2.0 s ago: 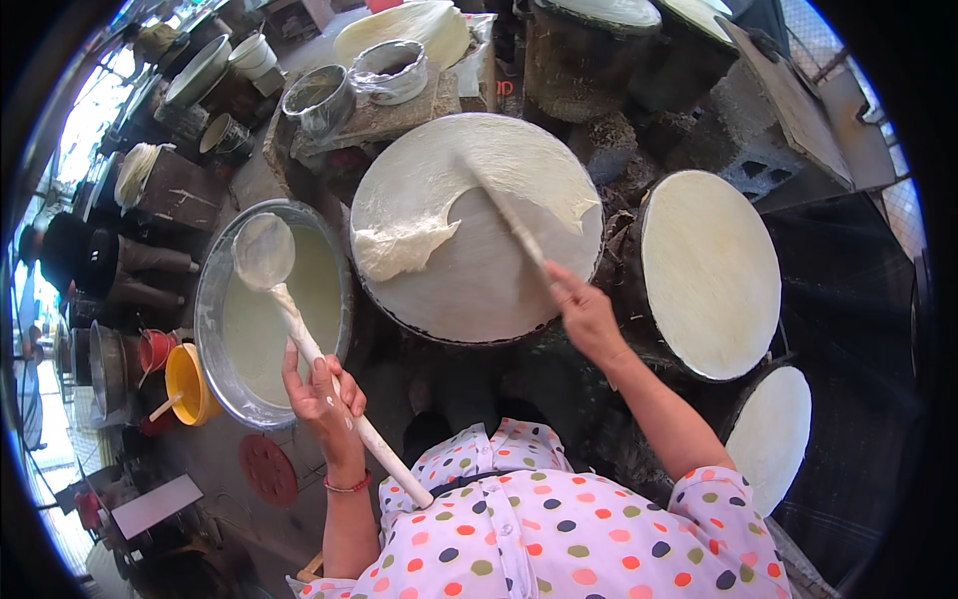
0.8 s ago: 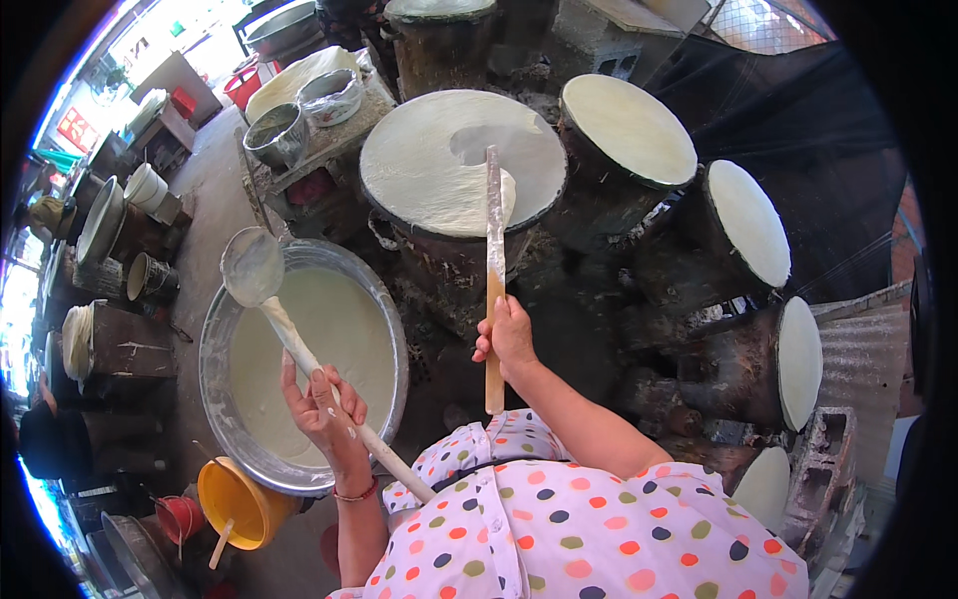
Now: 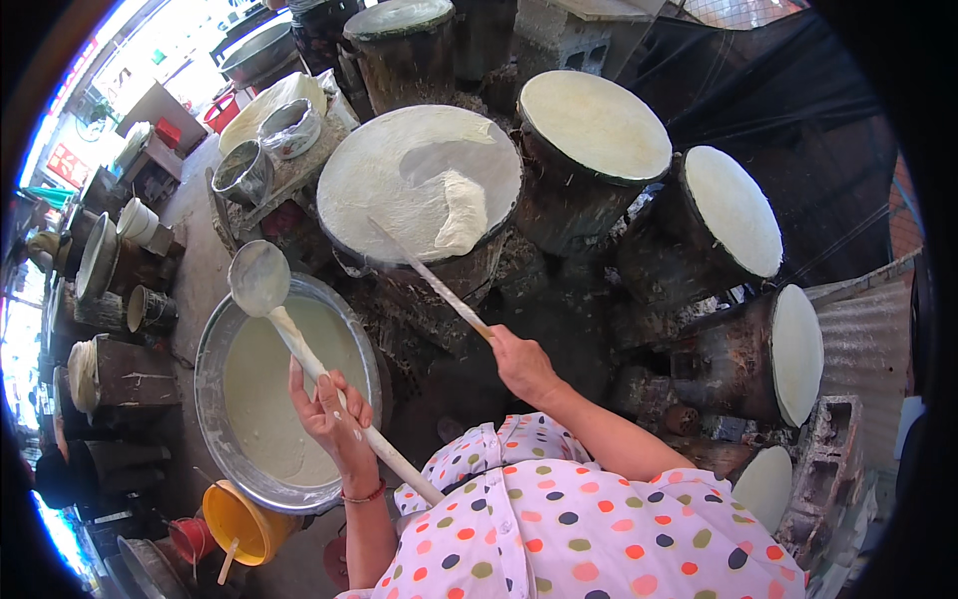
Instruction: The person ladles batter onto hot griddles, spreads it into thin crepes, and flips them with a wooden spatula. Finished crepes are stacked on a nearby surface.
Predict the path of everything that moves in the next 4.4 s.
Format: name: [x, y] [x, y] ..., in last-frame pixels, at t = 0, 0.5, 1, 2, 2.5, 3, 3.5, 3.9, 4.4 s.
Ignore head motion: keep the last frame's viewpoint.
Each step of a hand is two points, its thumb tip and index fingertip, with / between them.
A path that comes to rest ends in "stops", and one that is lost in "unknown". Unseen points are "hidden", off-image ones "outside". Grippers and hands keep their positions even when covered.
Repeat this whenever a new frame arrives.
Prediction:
metal ladle with long white handle: [304, 355] [324, 351] [344, 342] [349, 326] [361, 259] [347, 268] [351, 221] [411, 239] [405, 204]
long flat wooden spatula: [454, 301] [496, 283] [521, 246] [478, 134] [524, 187] [484, 198] [471, 205] [465, 264] [587, 336]
left hand: [321, 379]/[300, 356] [339, 374]/[314, 355] [361, 363]/[332, 346] [369, 342]/[337, 335] [375, 276]/[348, 264] [362, 285]/[337, 272] [366, 234]/[341, 219] [428, 245]/[400, 234] [393, 216]/[400, 226]
right hand: [499, 329]/[499, 329] [540, 309]/[537, 307] [561, 274]/[558, 275] [523, 158]/[514, 154] [541, 224]/[536, 208] [511, 238]/[505, 221] [512, 222]/[501, 211] [487, 282]/[478, 266] [466, 317]/[451, 299]

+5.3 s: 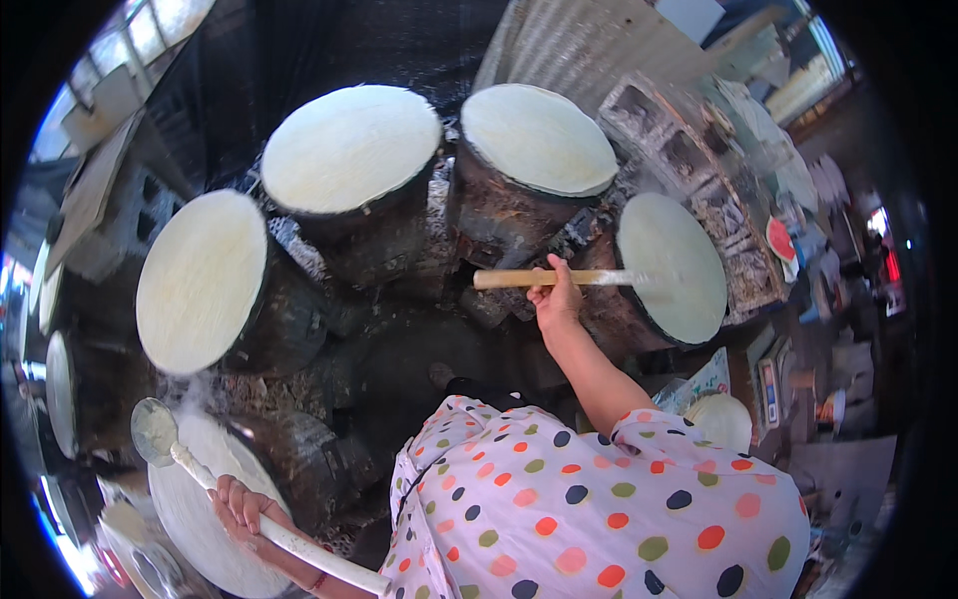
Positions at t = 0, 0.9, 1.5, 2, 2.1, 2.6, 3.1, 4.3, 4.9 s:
metal ladle with long white handle: [207, 479] [247, 267] [260, 242] [409, 179] [446, 176] [623, 199] [659, 216] outside [429, 586]
long flat wooden spatula: [584, 277] [521, 171] [543, 109] [793, 205] [821, 283] [688, 554] [687, 551] [326, 557] [398, 571]
large thin round crepe: [537, 139] [542, 132] [536, 138] [677, 199] [713, 253] [733, 456] [774, 434] stops
left hand: [207, 492]/[218, 501] [234, 285]/[246, 290] [251, 259]/[262, 260] [395, 186]/[400, 200] [435, 182]/[437, 197] [607, 199]/[613, 214] [646, 218]/[658, 236] outside [428, 591]/[429, 587]
right hand: [560, 259]/[546, 258] [560, 181]/[552, 172] [590, 129]/[592, 123] [777, 211]/[776, 216] [806, 284]/[804, 287] [689, 535]/[681, 541] [681, 541]/[675, 549] [327, 535]/[328, 535] [390, 549]/[397, 545]

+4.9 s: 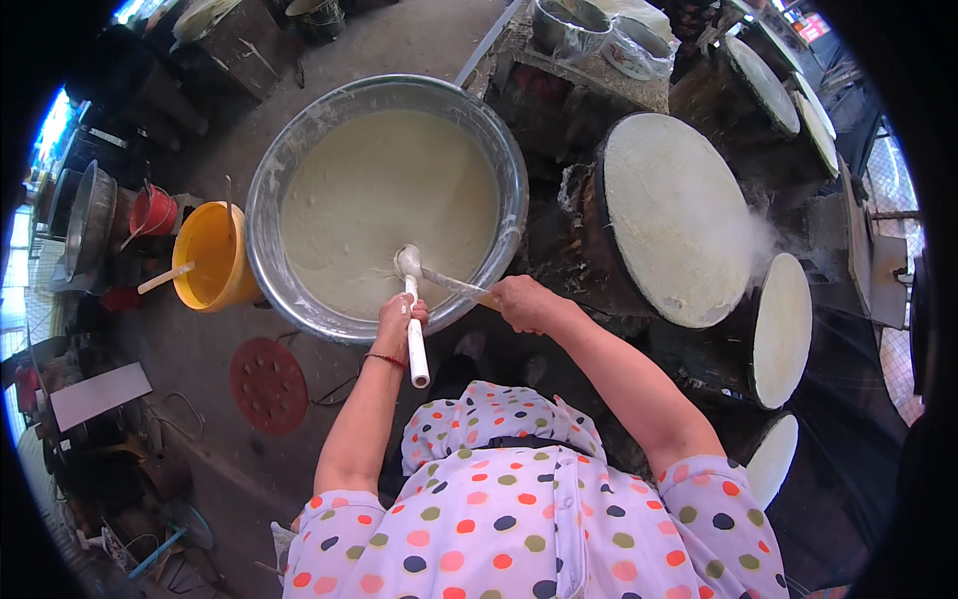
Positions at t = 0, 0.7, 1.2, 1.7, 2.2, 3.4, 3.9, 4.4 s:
metal ladle with long white handle: [412, 297] [172, 162] [417, 185] [813, 500] outside outside [700, 595] [714, 582]
long flat wooden spatula: [472, 292] [353, 110] [570, 215] [711, 490] outside outside outside outside
left hand: [406, 293]/[409, 296] [171, 194]/[180, 139] [367, 198]/[376, 218] [817, 489]/[810, 508] outside outside [695, 594]/[703, 591] [710, 584]/[716, 576]
right hand: [508, 303]/[499, 306] [463, 204]/[440, 171] [587, 278]/[600, 253] [648, 527]/[669, 532] outside [640, 595]/[636, 596] outside outside

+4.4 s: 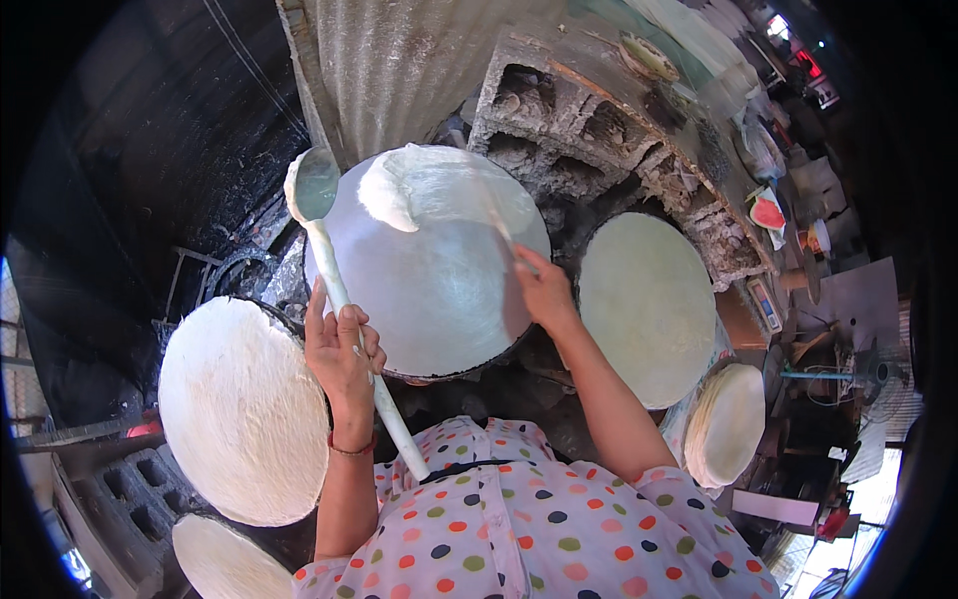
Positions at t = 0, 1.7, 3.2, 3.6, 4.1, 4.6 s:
metal ladle with long white handle: [334, 282] [335, 416] [373, 448] [342, 472] [282, 548] [296, 556]
long flat wooden spatula: [509, 240] [414, 212] [502, 276] [471, 321] [390, 404] [423, 410]
left hand: [349, 307]/[323, 279] [364, 435]/[324, 419] [407, 464]/[360, 450] [370, 496]/[329, 469] [309, 572]/[274, 545] [321, 578]/[285, 548]
right hand: [513, 272]/[509, 254] [466, 235]/[453, 228] [534, 288]/[515, 273] [524, 375]/[511, 349] [395, 422]/[383, 414] [436, 435]/[430, 435]

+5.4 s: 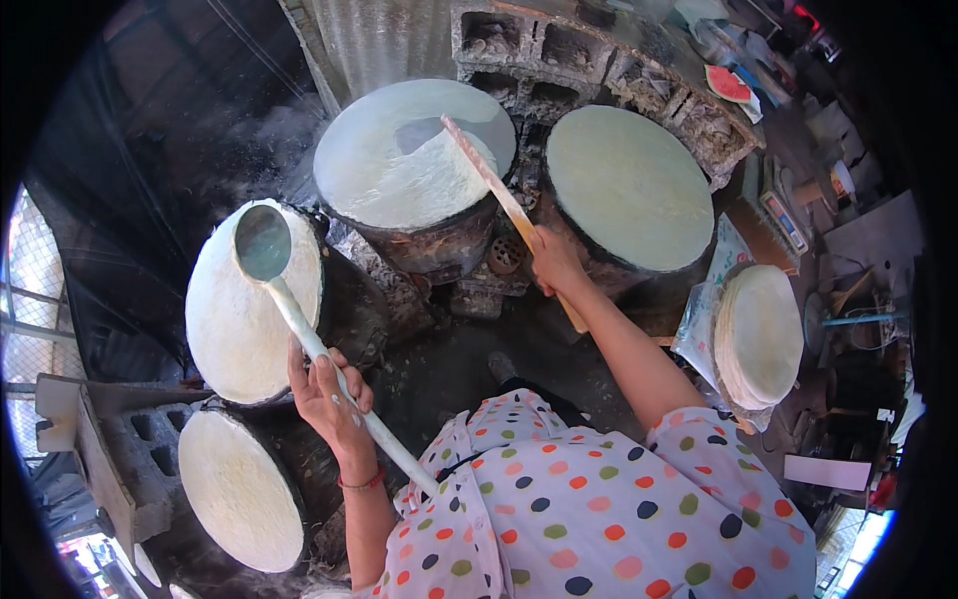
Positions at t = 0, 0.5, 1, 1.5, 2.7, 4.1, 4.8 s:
metal ladle with long white handle: [304, 331] [324, 307] [321, 304] [325, 288] hidden [386, 203] [352, 329]
long flat wooden spatula: [513, 213] [514, 186] [496, 124] [469, 158] [507, 173] [467, 187] [441, 216]
left hand: [323, 358]/[298, 332] [339, 331]/[312, 309] [338, 328]/[312, 311] [340, 314]/[317, 296] unknown
right hand: [531, 235]/[530, 250] [531, 213]/[531, 223] [518, 152]/[517, 149] [489, 192]/[485, 173] [524, 209]/[518, 184] [479, 208]/[470, 189] [480, 229]/[468, 211]

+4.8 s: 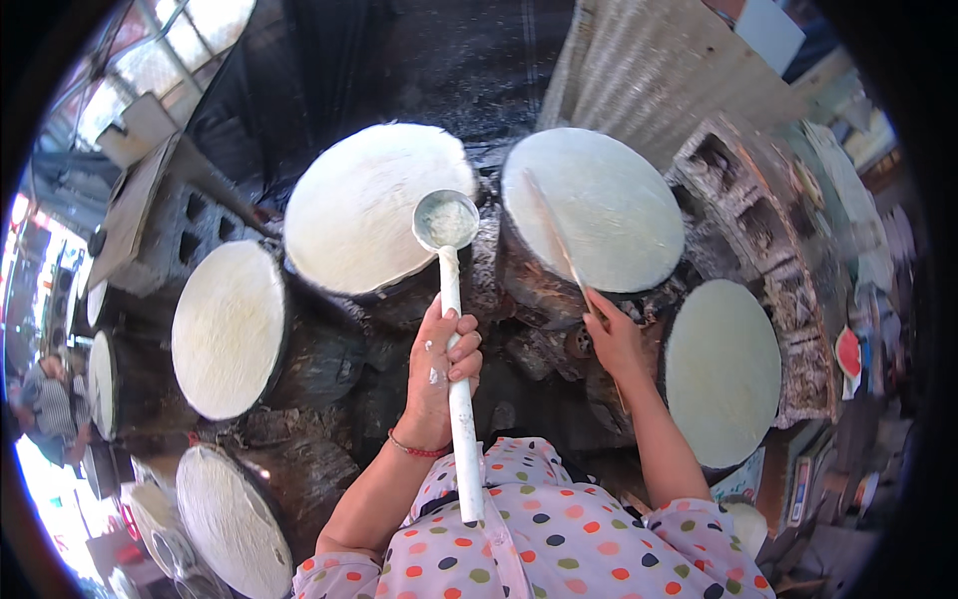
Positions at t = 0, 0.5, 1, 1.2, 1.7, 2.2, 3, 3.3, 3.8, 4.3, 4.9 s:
metal ladle with long white handle: [452, 307] [319, 383] [229, 400] [218, 412] [216, 445] [213, 395] [283, 334] [241, 360] [312, 527] outside [161, 575]
long flat wooden spatula: [576, 277] [570, 289] [396, 128] [294, 171] [349, 128] [321, 107] [812, 199] hidden outside outside [266, 542]
large thin round crepe: [377, 207] [377, 207] [377, 207] [377, 207] [392, 229] [377, 211] [554, 270] [762, 431] outside [705, 574] hidden
left hand: [451, 312]/[457, 294] [316, 392]/[322, 371] [229, 420]/[237, 412] [218, 435]/[227, 431] [220, 465]/[225, 456] [210, 413]/[220, 411] [272, 353]/[282, 348] [229, 368]/[234, 388] [272, 527]/[274, 540] outside [163, 585]/[162, 566]
right hand: [596, 313]/[598, 291] [542, 348]/[535, 335] [432, 152]/[427, 154] [333, 175]/[328, 177] [376, 131]/[371, 129] [358, 116]/[359, 111] [738, 265]/[724, 243] outside outside outside [316, 595]/[309, 569]

